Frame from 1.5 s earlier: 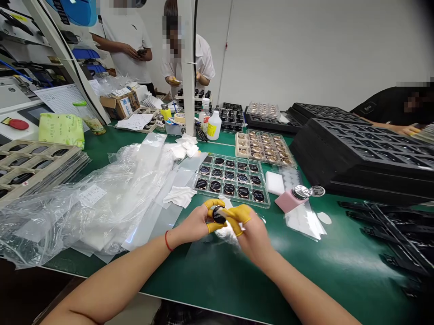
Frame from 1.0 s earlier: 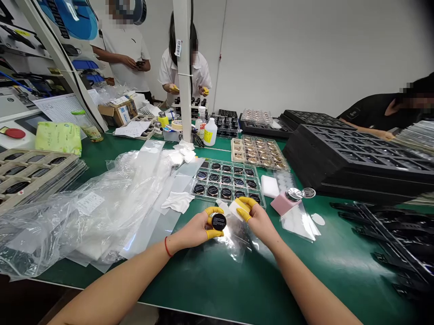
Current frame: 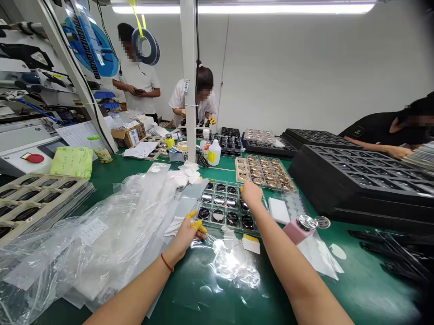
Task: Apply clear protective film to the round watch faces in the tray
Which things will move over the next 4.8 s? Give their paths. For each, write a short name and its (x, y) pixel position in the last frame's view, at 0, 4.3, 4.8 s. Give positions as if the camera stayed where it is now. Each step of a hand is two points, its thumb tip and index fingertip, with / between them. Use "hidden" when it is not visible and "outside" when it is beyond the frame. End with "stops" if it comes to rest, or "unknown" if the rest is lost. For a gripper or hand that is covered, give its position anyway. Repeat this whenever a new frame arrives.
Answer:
clear tray of black watch cases: (227, 207) outside outside
left hand: (203, 220)/(197, 213) outside outside
right hand: (239, 187)/(241, 187) (245, 246)/(238, 244) (243, 245)/(237, 242)

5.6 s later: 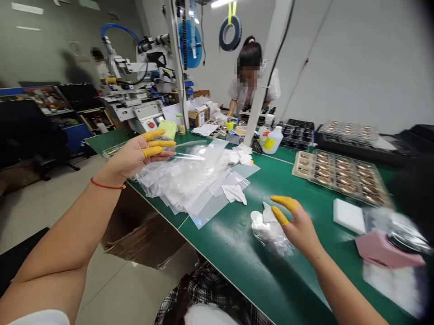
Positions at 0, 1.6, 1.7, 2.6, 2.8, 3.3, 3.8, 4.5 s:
clear tray of rose-gold watch cases: (346, 175) (346, 175) (346, 175) (296, 179) (285, 180) (283, 193) (285, 189) (285, 189)
rose-gold watch case: hidden hidden hidden hidden (266, 186) (253, 183) (253, 182) (266, 209)
rose-gold watch case: hidden hidden hidden hidden (279, 189) (263, 191) stops
rose-gold watch case: hidden hidden hidden hidden (297, 192) (277, 200) stops
small white wiping cloth: (269, 213) (269, 213) (269, 213) (269, 213) (269, 213) (269, 213) (269, 209) (418, 239)
right hand: (271, 208)/(269, 199) (322, 217)/(323, 212) (318, 219)/(317, 213) (330, 221)/(333, 211) (335, 220)/(339, 211) (326, 215)/(330, 209) (275, 210)/(273, 212) (432, 244)/(411, 230)

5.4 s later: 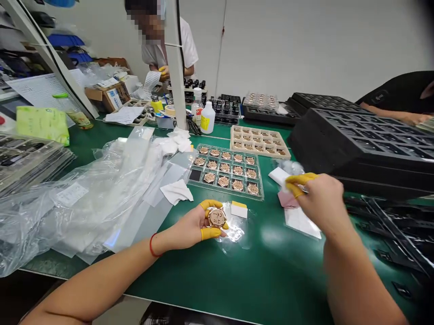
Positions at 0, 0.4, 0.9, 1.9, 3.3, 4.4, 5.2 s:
rose-gold watch case: (216, 218) (216, 217) (216, 221) (216, 208) (225, 202) (201, 196) (206, 204)
small white wiping cloth: (290, 186) (221, 215) (218, 224) (221, 223) hidden hidden hidden
clear sheet of round protective films: (232, 233) (232, 233) (232, 233) (232, 233) (232, 233) (201, 246) (207, 242)
pink pump dispenser bottle: (288, 199) (288, 199) (288, 199) (282, 187) (275, 178) stops
left hand: (224, 234)/(224, 209) (223, 232)/(225, 209) (224, 231)/(226, 211) (225, 219)/(218, 199) (228, 214)/(226, 189) (207, 207)/(205, 187) (212, 214)/(211, 194)
right hand: (290, 188)/(284, 188) (222, 217)/(214, 218) (222, 220)/(214, 221) (276, 195)/(283, 191) (261, 223)/(258, 223) (221, 212)/(218, 199) (228, 206)/(229, 210)

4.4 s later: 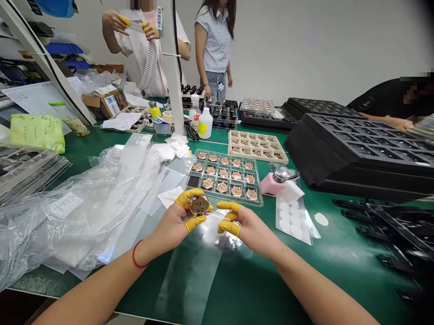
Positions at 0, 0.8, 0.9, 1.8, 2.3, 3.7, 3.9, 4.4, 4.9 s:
rose-gold watch case: (199, 206) (205, 213) (206, 214) (208, 218) (209, 222) (215, 224) (217, 224) (216, 224) (202, 180)
rose-gold watch case: (207, 183) (207, 183) (207, 183) (207, 183) (207, 183) (207, 183) (207, 183) (207, 183) (209, 195)
white and yellow scraper card: hidden hidden hidden hidden hidden (220, 217) (227, 215) (241, 217) (244, 213)
clear sheet of round protective films: (200, 257) (206, 253) (207, 253) (211, 258) (210, 262) (210, 277) (210, 277) (211, 271) (213, 258)
left hand: (205, 217)/(203, 196) (211, 224)/(209, 202) (211, 226)/(210, 203) (214, 229)/(212, 207) (217, 234)/(215, 211) (223, 234)/(223, 216) (225, 234)/(225, 215) (226, 237)/(223, 214) (220, 225)/(217, 211)
right hand: (220, 222)/(217, 208) (227, 216)/(228, 220) (226, 213)/(227, 217) (221, 217)/(222, 220) (215, 220)/(215, 224) (225, 222)/(221, 223) (230, 218)/(222, 216) (244, 215)/(238, 209) (202, 177)/(202, 175)

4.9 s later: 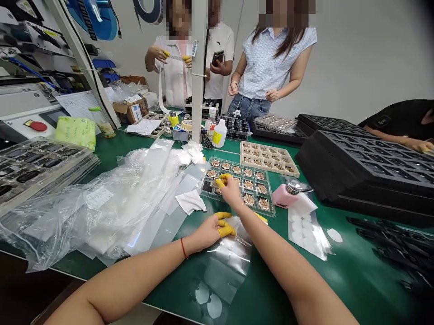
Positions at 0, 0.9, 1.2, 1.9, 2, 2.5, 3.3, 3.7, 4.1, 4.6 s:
rose-gold watch case: (219, 185) (209, 186) stops
rose-gold watch case: (225, 200) (226, 222) (229, 226) (226, 221) (227, 222) (228, 223) (230, 229) stops
white and yellow scraper card: (262, 219) (262, 219) (262, 219) (262, 219) (262, 219) (262, 219) (262, 219) (259, 221) (256, 222) (239, 222)
clear sheet of round protective films: (226, 262) (228, 261) (232, 263) (229, 261) (230, 261) (232, 257) (230, 263) (230, 264) (227, 273) (227, 274)
left hand: (238, 228)/(232, 216) (235, 234)/(233, 214) (237, 241)/(235, 219) (233, 232)/(232, 213) (233, 232)/(233, 213) (236, 235)/(233, 215) (241, 241)/(240, 223) (239, 239)/(236, 219) (239, 239)/(235, 220) (240, 239)/(238, 222)
right hand: (218, 182)/(217, 180) (231, 214)/(231, 219) (243, 223)/(242, 225) (244, 221)/(242, 220) (242, 225)/(240, 228) (248, 220)/(249, 223) (238, 225)/(239, 229) (246, 223)/(244, 222) (258, 224)/(259, 226) (243, 226)/(237, 224)

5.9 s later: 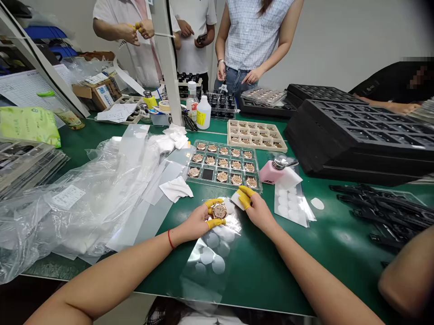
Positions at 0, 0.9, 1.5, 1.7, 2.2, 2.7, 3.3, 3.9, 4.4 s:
rose-gold watch case: (219, 211) (208, 174) stops
rose-gold watch case: (222, 177) (221, 176) (213, 210) (215, 209) (213, 207) (209, 201) (212, 205) (216, 212) (216, 211)
clear sheet of round protective films: (212, 253) (215, 232) (214, 249) (214, 248) (213, 248) (213, 235) (212, 238) (214, 244) (214, 244)
left hand: (227, 222)/(225, 201) (220, 211)/(218, 202) (221, 222)/(220, 201) (222, 222)/(221, 203) (221, 217)/(217, 199) (215, 212)/(213, 192) (217, 217)/(217, 197) (224, 222)/(224, 203) (223, 222)/(223, 202)
right hand: (240, 198)/(236, 191) (223, 177)/(223, 178) (230, 205)/(228, 205) (227, 210)/(225, 211) (223, 207)/(222, 204) (224, 214)/(223, 206) (226, 208)/(228, 211) (221, 210)/(220, 215) (220, 209)/(221, 215)

